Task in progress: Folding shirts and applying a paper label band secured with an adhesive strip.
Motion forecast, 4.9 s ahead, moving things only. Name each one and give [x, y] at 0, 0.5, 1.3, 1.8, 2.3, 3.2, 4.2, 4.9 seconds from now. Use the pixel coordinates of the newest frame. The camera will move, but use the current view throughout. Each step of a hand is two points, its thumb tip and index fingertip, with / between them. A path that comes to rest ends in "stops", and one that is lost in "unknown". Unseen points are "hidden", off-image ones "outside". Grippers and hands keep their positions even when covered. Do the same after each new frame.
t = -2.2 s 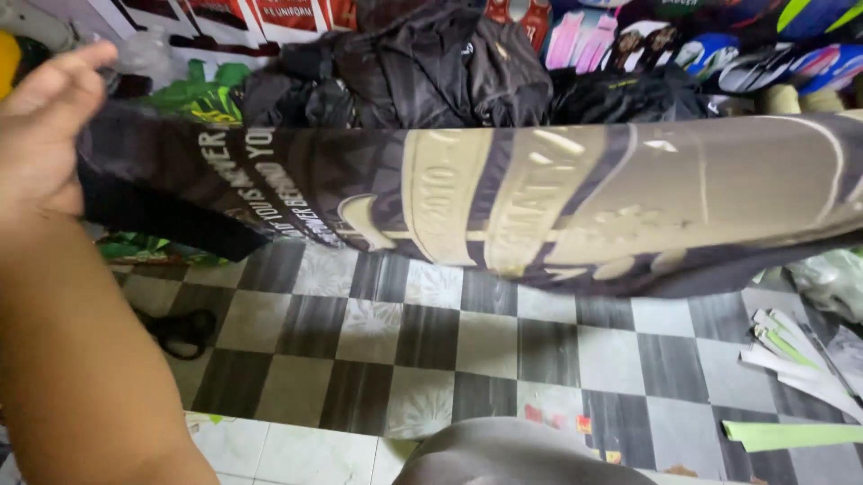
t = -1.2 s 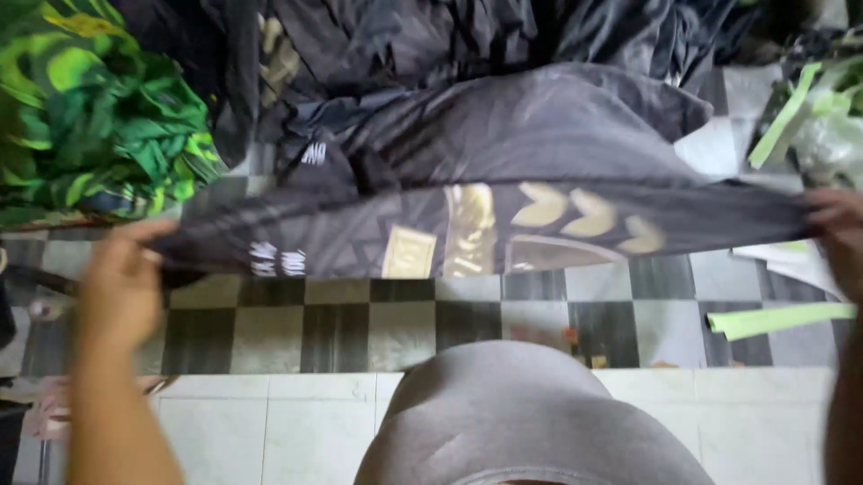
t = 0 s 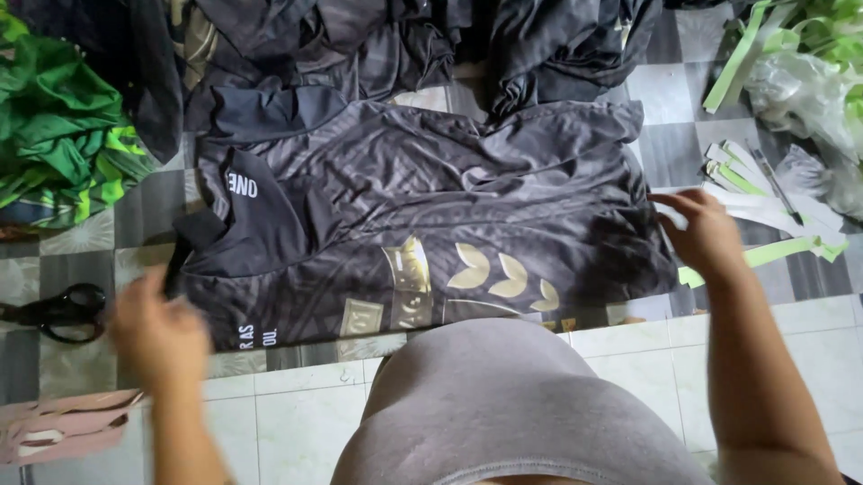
dark gray shirt with gold print: [425, 222] [420, 218] [426, 232] [404, 223] [352, 204] [378, 213] [438, 182] [446, 235]
left hand: [177, 315]/[168, 273] [307, 289]/[269, 254] [245, 251]/[223, 224] [240, 191]/[220, 155] [191, 203]/[175, 187] [240, 219]/[225, 178] [165, 83]/[170, 84] [184, 323]/[196, 311]
right hand: [656, 222]/[655, 200] [623, 210]/[629, 186] [521, 207]/[525, 185] [316, 191]/[319, 173] [319, 226]/[303, 210] [457, 184]/[449, 187] [646, 67]/[651, 62] [689, 239]/[681, 224]

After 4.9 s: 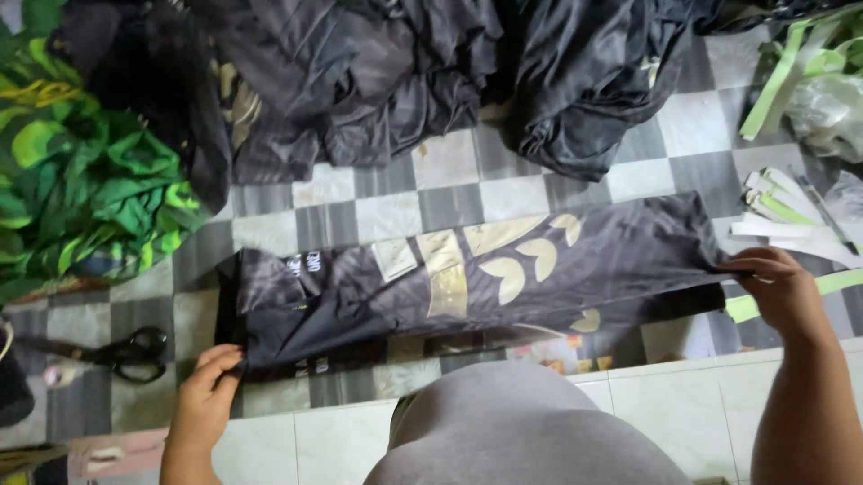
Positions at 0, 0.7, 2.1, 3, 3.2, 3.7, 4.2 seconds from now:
dark gray shirt with gold print: [479, 280] [468, 302] [430, 307] [433, 305] [441, 292] [484, 290] [475, 319]
left hand: [235, 372]/[245, 360] [304, 362]/[292, 368] [216, 302]/[224, 295] [316, 331]/[303, 297] [321, 332]/[309, 293] [393, 344]/[380, 304] [396, 308]/[432, 284]
right hand: [735, 278]/[725, 262] [375, 342]/[359, 305] [336, 338]/[327, 300] [588, 263]/[612, 236] [681, 259]/[736, 250] [711, 258]/[714, 244] [598, 300]/[595, 248]

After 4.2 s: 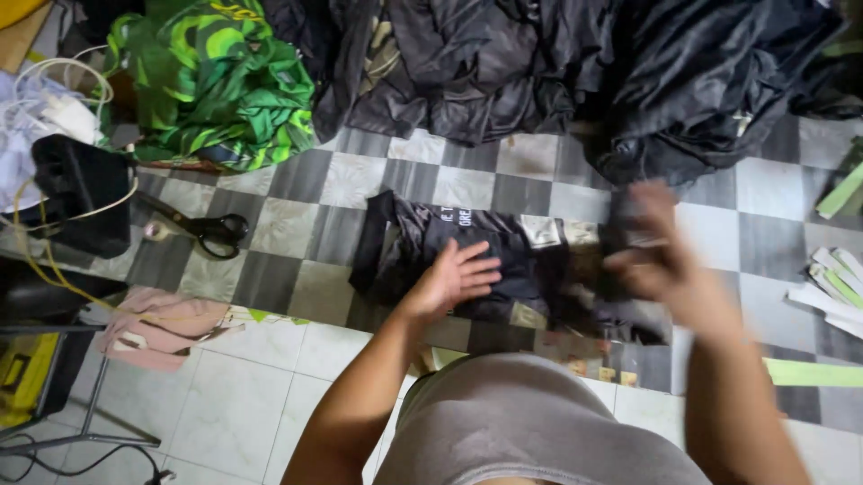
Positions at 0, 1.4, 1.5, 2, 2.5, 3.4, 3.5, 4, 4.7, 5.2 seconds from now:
dark gray shirt with gold print: [519, 269] [458, 256] [455, 256] [427, 251] [461, 114] [462, 210] [460, 211] [458, 211] [463, 219] [469, 216]
left hand: [451, 243]/[484, 243] [372, 273]/[333, 241] [370, 284]/[333, 259] [357, 261]/[341, 252] [369, 144]/[352, 106] [418, 263]/[421, 255] [415, 267]/[421, 255] [413, 267]/[411, 256] [424, 283]/[436, 274] [447, 300]/[462, 280]
right hand: [639, 271]/[649, 220] [475, 233]/[490, 198] [440, 226]/[449, 187] [398, 218]/[399, 213] [541, 134]/[555, 55] [512, 274]/[517, 251] [516, 271]/[522, 247] [529, 275]/[532, 265] [509, 289]/[508, 263] [505, 277]/[506, 264]

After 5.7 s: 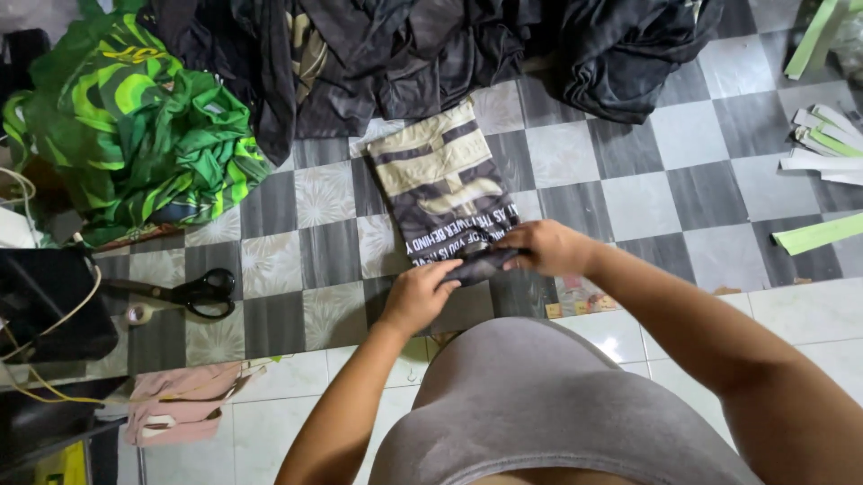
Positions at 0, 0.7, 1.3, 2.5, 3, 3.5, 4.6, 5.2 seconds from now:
dark gray shirt with gold print: [445, 199] [442, 182] [443, 183] [443, 232] [441, 220] [448, 225] stops
left hand: [457, 283]/[461, 261] [462, 253]/[465, 230] [458, 250]/[465, 225] [414, 253]/[418, 258] [458, 275]/[443, 246] [452, 272]/[442, 248] [415, 225]/[429, 230] [419, 234]/[407, 249]
right hand: [503, 270]/[496, 250] [476, 227]/[489, 223] [501, 231]/[521, 185] [480, 263]/[476, 240] [475, 258]/[465, 223] [480, 150]/[482, 153] [464, 259]/[464, 231] [461, 239]/[462, 226]

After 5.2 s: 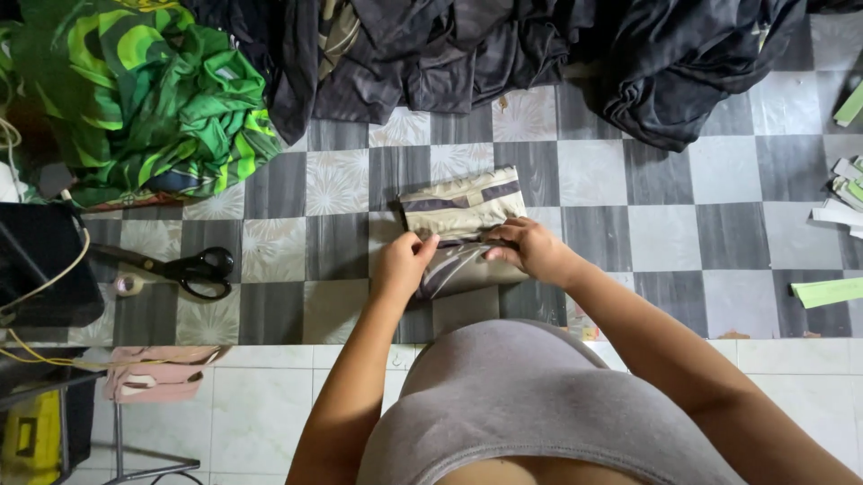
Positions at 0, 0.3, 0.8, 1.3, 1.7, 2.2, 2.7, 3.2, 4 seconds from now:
dark gray shirt with gold print: [465, 237] [466, 229] [469, 224] [461, 223] [466, 209] [465, 210] [489, 245] [516, 260] [529, 268]
small stack of green and white paper strips: [828, 291] [828, 291] [828, 291] [828, 291] [828, 291] [828, 291] outside [846, 286] outside
left hand: [437, 241]/[422, 254] [473, 275]/[480, 253] [468, 272]/[476, 231] [458, 230]/[444, 211] [481, 235]/[452, 193] [478, 203]/[471, 167] [493, 238]/[474, 216] [520, 255]/[497, 235] [536, 258]/[504, 239]
right hand: [483, 255]/[484, 239] [480, 254]/[484, 238] [482, 276]/[487, 228] [476, 228]/[478, 206] [460, 204]/[469, 193] [471, 165]/[488, 166] outside [858, 290]/outside outside

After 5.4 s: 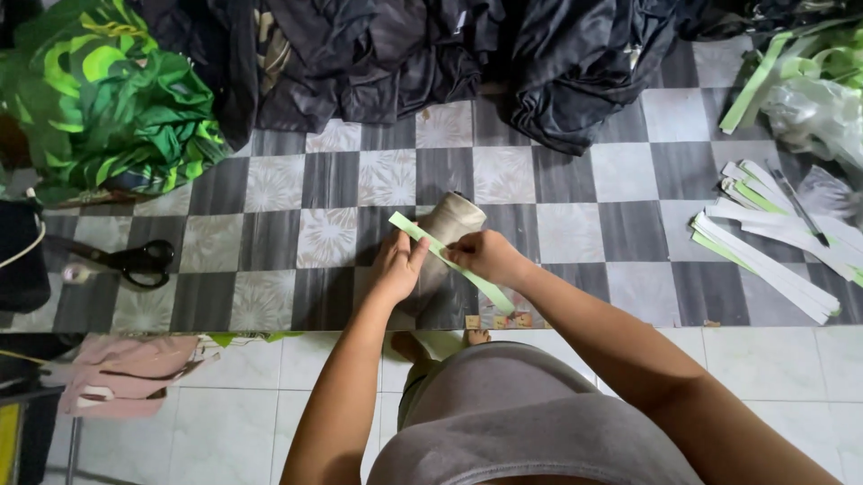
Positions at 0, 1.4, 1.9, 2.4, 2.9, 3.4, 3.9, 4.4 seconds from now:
dark gray shirt with gold print: [442, 245] [451, 266] [474, 284] [467, 281] [462, 282] [461, 282] [459, 284] [463, 290]
light green paper band: [452, 261] [445, 261] [469, 306] [469, 290] [462, 274] stops
left hand: [425, 238]/[413, 230] [436, 252]/[434, 248] [466, 299]/[479, 276] [460, 294]/[470, 270] [480, 295]/[464, 262] [457, 299]/[466, 257] [457, 299]/[464, 269] [450, 308]/[465, 280]
right hand: [448, 257]/[454, 260] [475, 269]/[477, 264] [470, 260]/[469, 259] [478, 303]/[469, 254] [468, 281]/[471, 281] [462, 286]/[468, 286] [466, 291]/[469, 288] [467, 291]/[468, 290]

